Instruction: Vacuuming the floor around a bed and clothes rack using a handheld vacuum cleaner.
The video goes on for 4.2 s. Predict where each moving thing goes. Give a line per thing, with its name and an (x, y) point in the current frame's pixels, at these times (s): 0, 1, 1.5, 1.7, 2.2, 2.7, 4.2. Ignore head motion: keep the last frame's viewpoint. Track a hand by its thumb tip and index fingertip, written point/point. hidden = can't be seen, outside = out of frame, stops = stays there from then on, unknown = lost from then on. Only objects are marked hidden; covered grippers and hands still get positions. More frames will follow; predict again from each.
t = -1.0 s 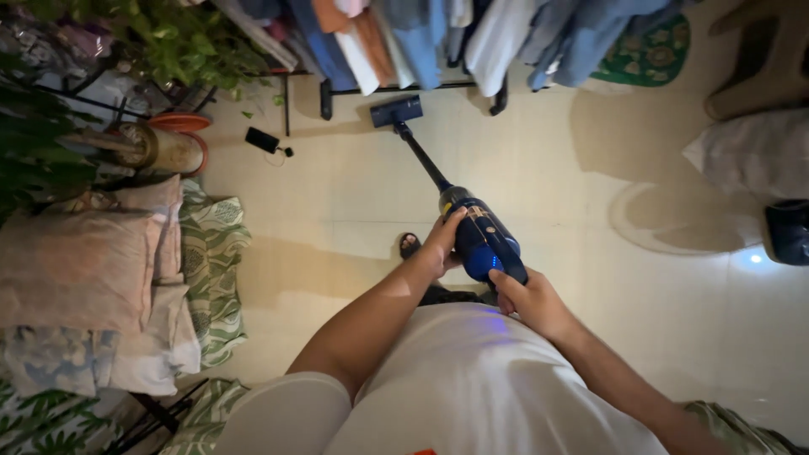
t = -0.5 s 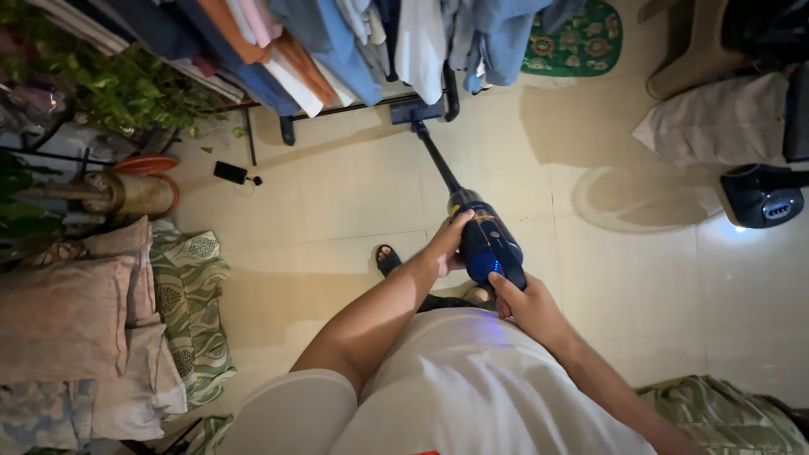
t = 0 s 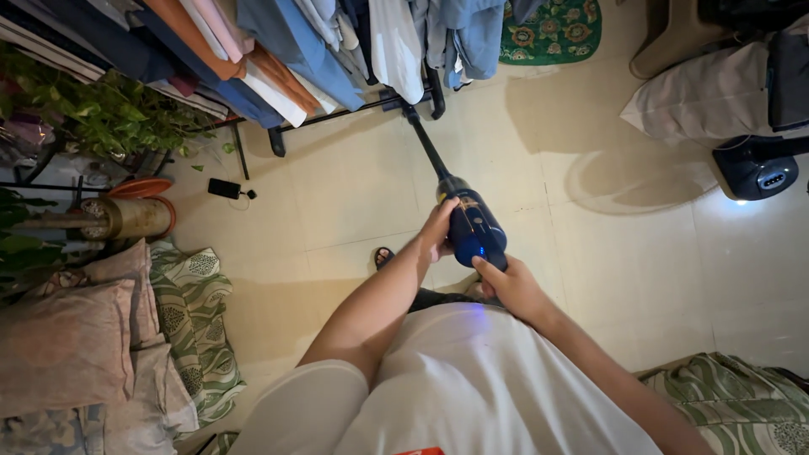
blue cordless stick vacuum cleaner: (461, 202) (456, 209) (443, 217) (440, 214) (433, 190) (423, 168) (410, 107)
left hand: (457, 197)/(472, 206) (453, 205)/(462, 214) (437, 216)/(453, 222) (433, 212)/(449, 219) (425, 188)/(442, 197) (414, 172)/(432, 179) (402, 115)/(417, 120)
right hand: (477, 260)/(485, 280) (468, 273)/(478, 292) (451, 290)/(459, 303) (448, 286)/(457, 298) (437, 257)/(450, 270) (440, 230)/(452, 242) (428, 155)/(442, 164)

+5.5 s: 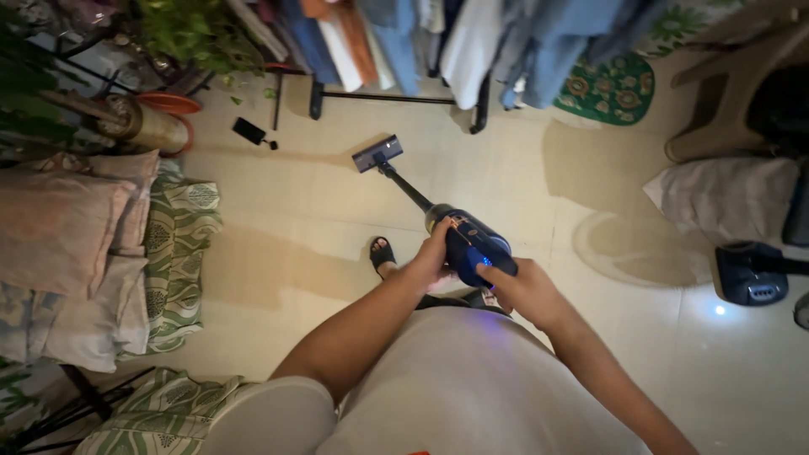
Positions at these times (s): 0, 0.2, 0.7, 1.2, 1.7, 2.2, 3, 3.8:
blue cordless stick vacuum cleaner: (455, 227) (471, 231) (543, 188) (557, 105) (531, 67) (557, 55) (552, 63) (486, 76)
left hand: (446, 218)/(464, 230) (465, 217)/(483, 231) (532, 177)/(553, 194) (543, 111)/(569, 118) (525, 70)/(553, 75) (545, 60)/(575, 58) (538, 72)/(568, 66) (477, 76)/(505, 79)
right hand: (482, 271)/(491, 294) (506, 271)/(513, 294) (588, 225)/(591, 239) (601, 120)/(614, 121) (562, 77)/(576, 82) (591, 59)/(603, 62) (600, 67)/(617, 66) (517, 79)/(535, 84)

